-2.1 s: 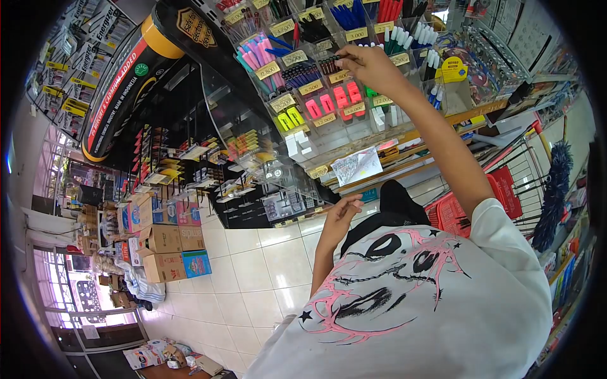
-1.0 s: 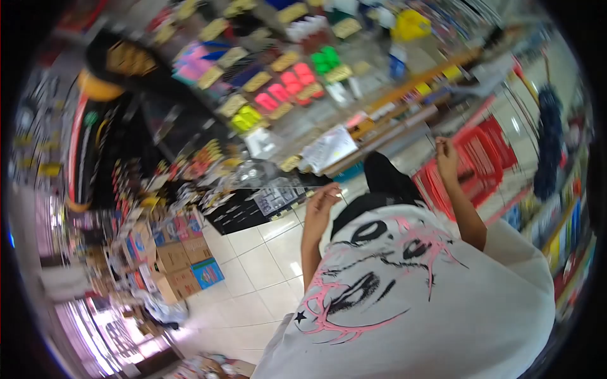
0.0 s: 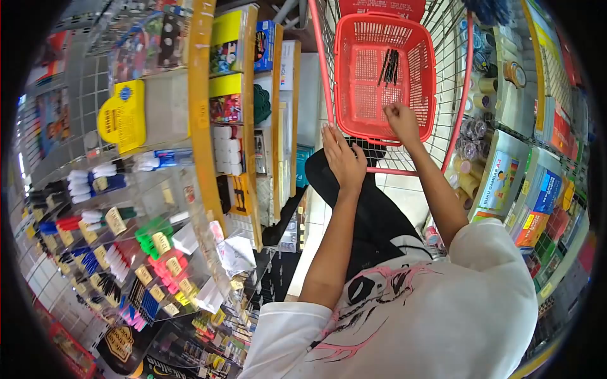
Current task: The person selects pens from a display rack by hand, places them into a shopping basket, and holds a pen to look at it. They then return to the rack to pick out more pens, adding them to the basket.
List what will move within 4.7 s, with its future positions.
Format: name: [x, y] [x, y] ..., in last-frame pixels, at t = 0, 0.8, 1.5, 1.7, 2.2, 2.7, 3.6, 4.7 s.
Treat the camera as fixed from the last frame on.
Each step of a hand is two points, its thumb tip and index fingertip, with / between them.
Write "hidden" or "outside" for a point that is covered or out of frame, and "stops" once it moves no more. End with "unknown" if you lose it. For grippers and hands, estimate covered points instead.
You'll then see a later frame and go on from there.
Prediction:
dark green pencil: hidden [376, 74] [283, 223] [234, 291] [229, 328] [221, 334] [151, 322] [138, 305]
left hand: [354, 144]/[331, 123] [346, 139]/[326, 117] [257, 273]/[241, 254] [232, 313]/[220, 300] [225, 343]/[217, 334] [217, 345]/[215, 338] [228, 336]/[226, 331] [232, 332]/[231, 325]
right hand: [385, 107]/[390, 112] [372, 89]/[380, 94] [304, 236]/[298, 232] [283, 284]/[275, 282] [257, 320]/[253, 318] [235, 327]/[225, 319] [128, 337]/[117, 324] [129, 306]/[123, 302]

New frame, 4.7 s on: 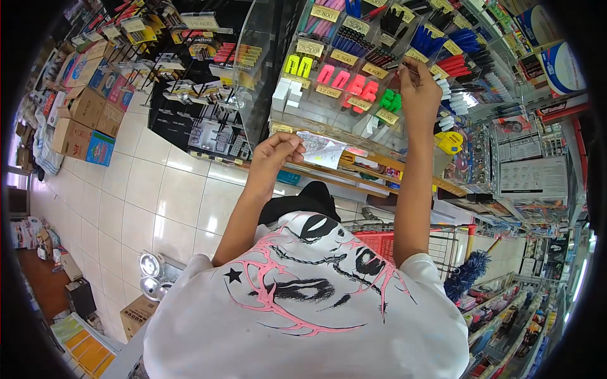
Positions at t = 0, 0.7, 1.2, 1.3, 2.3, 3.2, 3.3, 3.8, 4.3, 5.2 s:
left hand: [293, 140]/[299, 142] [291, 145]/[296, 148] [285, 148]/[290, 150] [284, 148]/[289, 150] [283, 152]/[287, 159] [300, 157]/[299, 171] [305, 155]/[303, 170] [334, 163]/[330, 178] [367, 218]/[361, 222] [330, 250]/[335, 243]
right hand: [405, 68]/[405, 59] [400, 70]/[401, 57] [399, 69]/[403, 53] [398, 70]/[404, 53] [397, 211]/[402, 208] [355, 235]/[348, 240] [353, 236]/[346, 241] [356, 230]/[350, 239] [360, 225]/[354, 233] [354, 262]/[350, 262]

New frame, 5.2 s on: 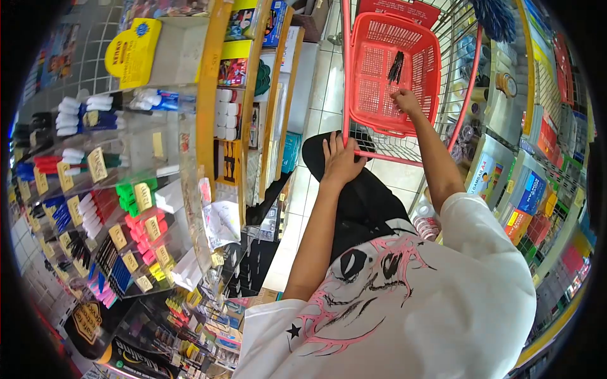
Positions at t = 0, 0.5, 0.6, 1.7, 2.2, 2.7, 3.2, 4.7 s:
dark green pencil: hidden [395, 71] [395, 71] [253, 216] [184, 320] [174, 319] [91, 308] [105, 270]
left hand: [364, 158]/[354, 147] [371, 158]/[364, 138] [372, 158]/[365, 137] [281, 253]/[270, 221] [225, 318]/[217, 304] [217, 317]/[212, 303] [235, 300]/[230, 284] [242, 297]/[238, 285]
right hand: [392, 93]/[391, 97] [388, 82]/[397, 85] [387, 85]/[396, 87] [210, 176]/[200, 150] [151, 334]/[134, 321] [142, 331]/[127, 321] [72, 313]/[64, 308] [98, 268]/[91, 264]

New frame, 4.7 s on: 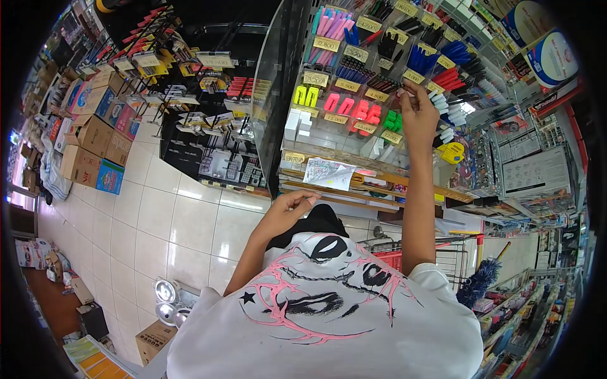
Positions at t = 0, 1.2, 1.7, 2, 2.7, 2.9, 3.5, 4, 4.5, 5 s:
dark green pencil: hidden hidden hidden hidden [380, 280] [380, 280] [372, 268] [369, 274] [421, 294] [423, 289]
left hand: [314, 201]/[320, 196] [303, 211]/[309, 208] [322, 213]/[327, 213] [361, 242]/[360, 241] [369, 264]/[377, 260] [369, 260]/[376, 258] [368, 260]/[373, 259] [371, 260]/[374, 259] [390, 269]/[394, 266] [418, 273]/[420, 269]
right hand: [404, 92]/[405, 83] [407, 98]/[409, 85] [454, 175]/[458, 169] [402, 290]/[403, 288] [373, 280]/[371, 279] [372, 276]/[370, 282] [364, 269]/[364, 273] [364, 279]/[361, 282] [422, 312]/[425, 307] [429, 306]/[431, 298]

